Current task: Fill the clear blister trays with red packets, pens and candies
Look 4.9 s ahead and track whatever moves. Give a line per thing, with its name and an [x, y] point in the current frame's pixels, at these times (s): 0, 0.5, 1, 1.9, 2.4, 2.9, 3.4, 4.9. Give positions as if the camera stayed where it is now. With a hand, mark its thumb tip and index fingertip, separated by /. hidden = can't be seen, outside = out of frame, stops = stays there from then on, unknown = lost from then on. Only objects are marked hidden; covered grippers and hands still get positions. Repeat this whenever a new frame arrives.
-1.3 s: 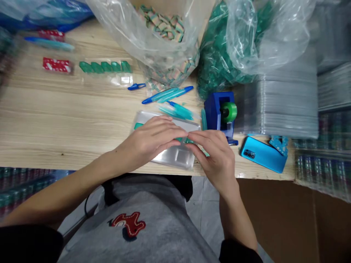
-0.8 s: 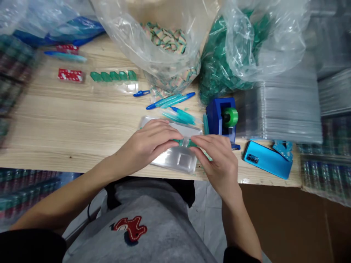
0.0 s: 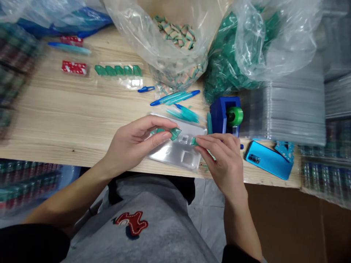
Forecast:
small green translucent candy: [194, 142] [196, 142] [196, 142] [196, 142] [196, 142] [198, 135] [198, 136] [196, 138]
small green translucent candy: [175, 134] [185, 151] [186, 141] [183, 139] [183, 139] [185, 132] [183, 134] [182, 135]
left hand: [172, 133]/[177, 128] [182, 150]/[189, 142] [183, 140]/[190, 139] [166, 159]/[164, 166] [163, 163]/[160, 168] [176, 151]/[187, 142] [184, 164]/[176, 169] [176, 165]/[174, 171]
right hand: [195, 145]/[194, 141] [191, 156]/[188, 153] [206, 151]/[204, 143] [204, 150]/[206, 134] [204, 161]/[201, 151] [193, 163]/[195, 153] [188, 170]/[198, 152] [182, 175]/[205, 143]

